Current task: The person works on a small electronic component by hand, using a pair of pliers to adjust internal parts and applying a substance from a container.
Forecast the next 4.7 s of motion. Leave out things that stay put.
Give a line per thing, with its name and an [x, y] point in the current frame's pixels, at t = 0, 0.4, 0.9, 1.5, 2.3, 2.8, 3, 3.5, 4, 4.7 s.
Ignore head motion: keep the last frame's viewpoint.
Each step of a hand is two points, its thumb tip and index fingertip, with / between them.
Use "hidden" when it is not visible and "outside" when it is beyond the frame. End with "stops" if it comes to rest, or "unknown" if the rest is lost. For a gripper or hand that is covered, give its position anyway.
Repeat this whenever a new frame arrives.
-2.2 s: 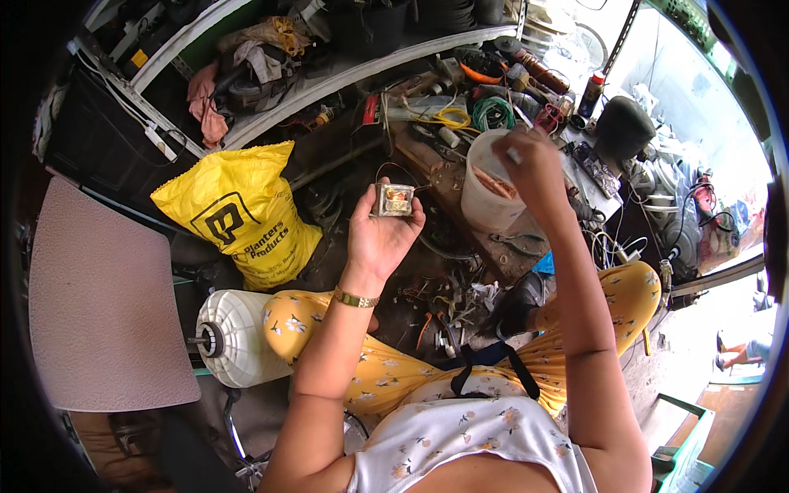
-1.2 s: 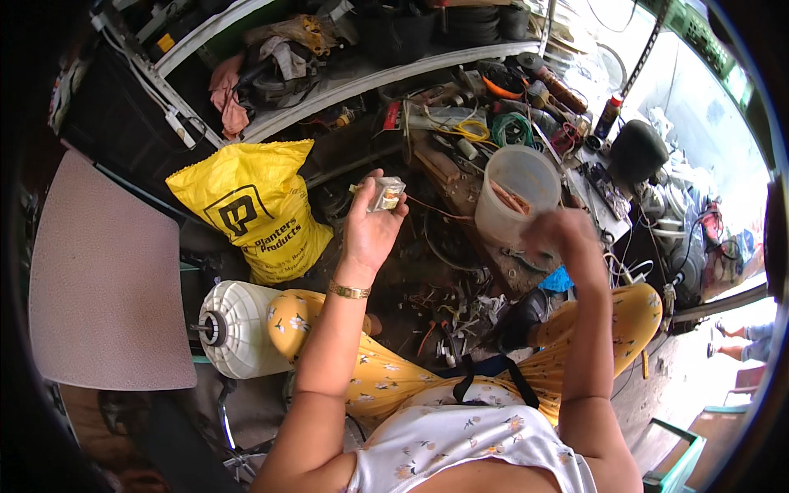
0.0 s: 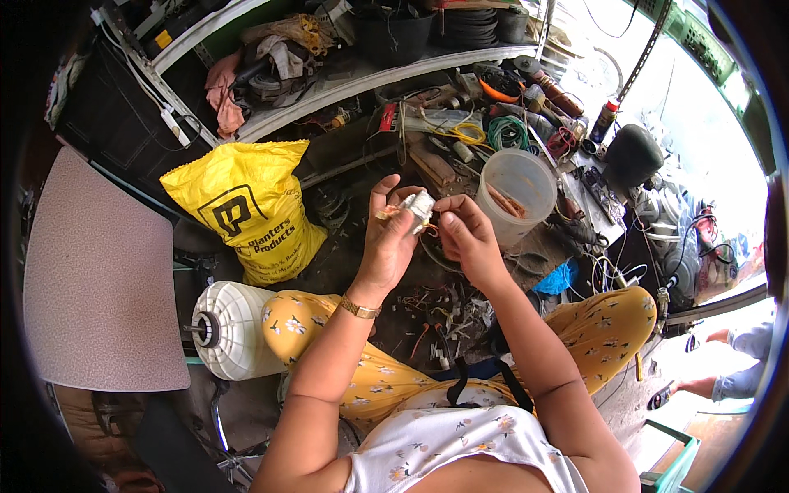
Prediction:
small metal transformer with copper windings: [415, 210] [415, 212] [424, 223] [404, 214] [412, 104] [476, 109] [498, 134] [504, 140] [490, 146] [433, 193]
pliers with dark grey-green handles: [526, 261] [526, 261] [526, 261] [526, 261] [525, 261] [572, 241] [584, 193] [574, 176] [565, 161] [528, 223]
left hand: [403, 214]/[398, 175] [402, 216]/[397, 176] [439, 241]/[411, 184] [384, 197]/[406, 195] [394, 84]/[409, 80] [491, 98]/[489, 99] [508, 123]/[507, 124] [521, 135]/[520, 133] [487, 133]/[497, 129] [406, 188]/[442, 164]
right hand: [444, 219]/[438, 218] [434, 217]/[435, 219] [439, 219]/[434, 225] [445, 241]/[443, 236] [515, 271]/[521, 258] [551, 259]/[559, 250] [577, 198]/[577, 181] [549, 163]/[539, 142] [562, 170]/[560, 148] [509, 254]/[510, 242]

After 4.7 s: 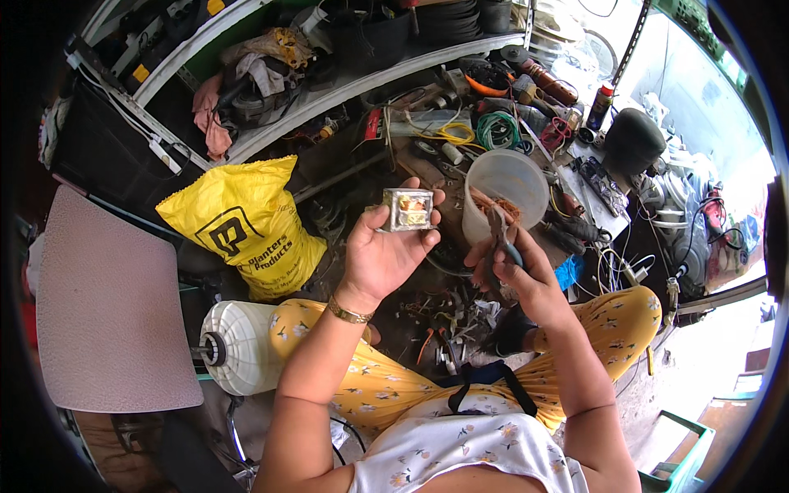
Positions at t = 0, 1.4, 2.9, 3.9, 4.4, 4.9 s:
small metal transformer with copper windings: [408, 210] [423, 238] [375, 254] [374, 247] [374, 250] [385, 260]
pliers with dark grey-green handles: [501, 244] [463, 226] [416, 265] [416, 258] [406, 258] [419, 269]
left hand: [377, 208]/[416, 177] [433, 275]/[406, 193] [345, 241]/[376, 227] [341, 229]/[373, 221] [356, 240]/[374, 224] [367, 244]/[384, 236]
right hand: [494, 267]/[495, 255] [441, 234]/[454, 234] [433, 281]/[429, 273] [448, 281]/[442, 266] [439, 278]/[441, 270] [438, 269]/[440, 263]

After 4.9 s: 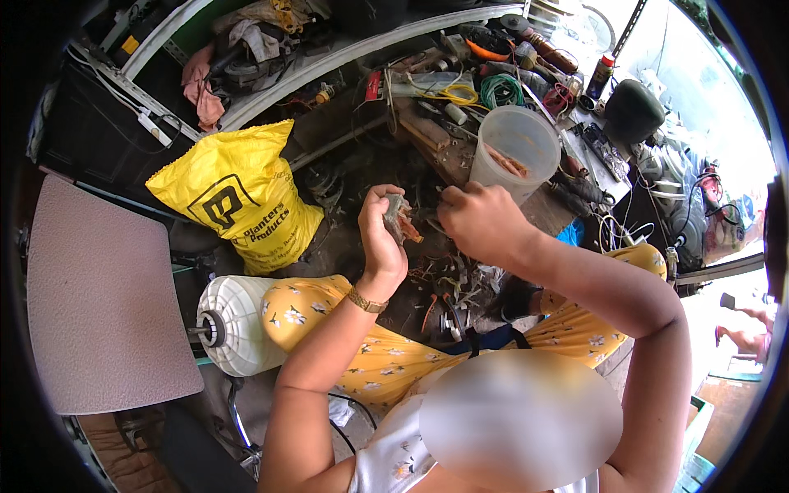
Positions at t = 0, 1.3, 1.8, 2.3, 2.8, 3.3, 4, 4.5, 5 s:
small metal transformer with copper windings: [397, 217] [410, 211] [409, 219] [413, 210] [415, 209] [431, 215] [435, 220] [434, 214] [444, 196]
pliers with dark grey-green handles: [438, 222] [442, 212] [442, 220] [451, 213] [496, 221] [534, 233] stops
left hand: [379, 200]/[396, 192] [385, 183]/[412, 189] [390, 184]/[419, 197] [398, 167]/[423, 194] [385, 174]/[424, 185] [401, 179]/[435, 185] [408, 183]/[444, 187] [409, 183]/[439, 187] [427, 161]/[448, 178]
right hand: [454, 225]/[455, 219] [441, 220]/[462, 206] [437, 232]/[443, 220] [458, 221]/[462, 201] [495, 232]/[495, 209] [454, 224]/[460, 206] [455, 214]/[454, 207] [451, 216]/[460, 208] [461, 203]/[461, 198]

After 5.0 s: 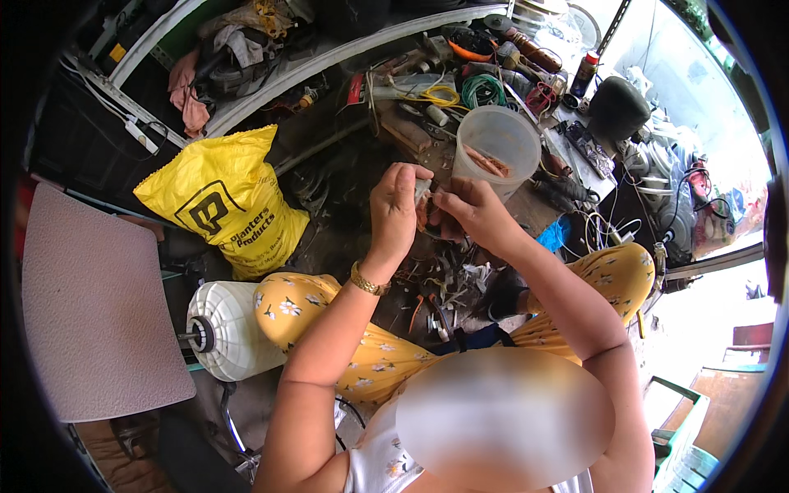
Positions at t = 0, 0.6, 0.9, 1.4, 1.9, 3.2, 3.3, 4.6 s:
small metal transformer with copper windings: [420, 197] [408, 191] [410, 197] [408, 201] [413, 204] [410, 206] [408, 205] [397, 202]
left hand: [402, 163]/[425, 179] [367, 156]/[406, 160] [371, 158]/[408, 167] [376, 158]/[409, 169] [394, 171]/[403, 163] [374, 169]/[411, 182] [375, 168]/[410, 181] [376, 175]/[388, 179]
right hand: [438, 204]/[439, 199] [492, 148]/[495, 140] [431, 190]/[429, 171] [425, 190]/[426, 182] [421, 207]/[413, 180] [432, 207]/[433, 197] [432, 203]/[434, 195] [420, 208]/[423, 195]

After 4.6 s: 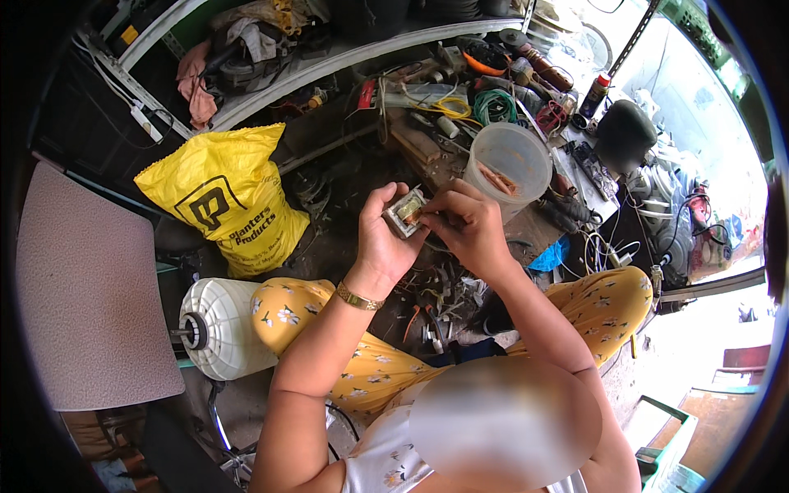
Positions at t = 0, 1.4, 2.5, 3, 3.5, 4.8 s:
small metal transformer with copper windings: [407, 213] [415, 214] [416, 216] [376, 191] [352, 188] [418, 171]
left hand: [388, 185]/[399, 189] [389, 188]/[406, 190] [387, 191]/[407, 193] [356, 174]/[381, 162] [332, 178]/[353, 155] [436, 178]/[421, 148]
right hand: [430, 222]/[434, 209] [438, 208]/[436, 197] [439, 211]/[436, 201] [401, 163]/[400, 153] [379, 199]/[384, 184] [512, 157]/[508, 146]

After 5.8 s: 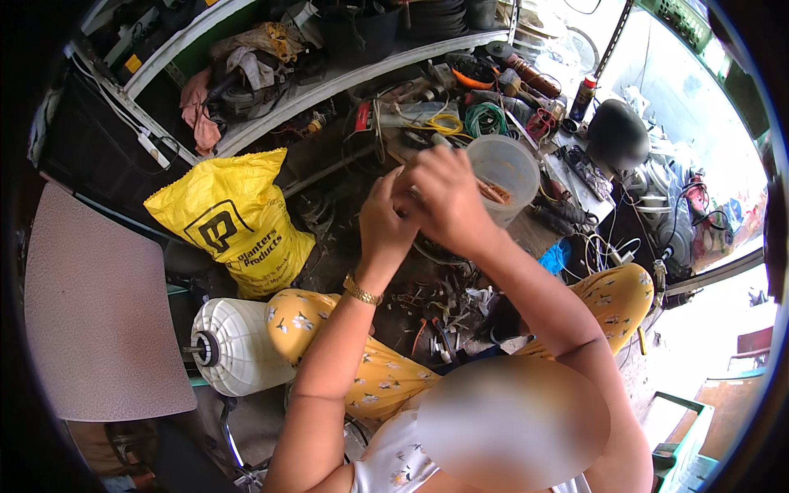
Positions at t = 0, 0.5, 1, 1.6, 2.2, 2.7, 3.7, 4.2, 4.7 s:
small metal transformer with copper windings: [403, 203] [407, 201] [416, 195] [418, 192] [418, 191] [409, 181] [395, 187] [413, 186] [411, 187]
left hand: [424, 197]/[411, 167] [393, 188]/[420, 172] [417, 191]/[421, 170] [440, 202]/[410, 164] [413, 202]/[412, 162] [403, 191]/[391, 161] [379, 184]/[388, 174] [405, 187]/[401, 169] [407, 197]/[390, 174]
right hand: [418, 190]/[423, 178] [437, 204]/[437, 188] [439, 193]/[445, 186] [442, 189]/[437, 189] [422, 217]/[430, 176] [427, 202]/[433, 190] [513, 163]/[514, 154] [441, 201]/[441, 191] [434, 201]/[442, 200]

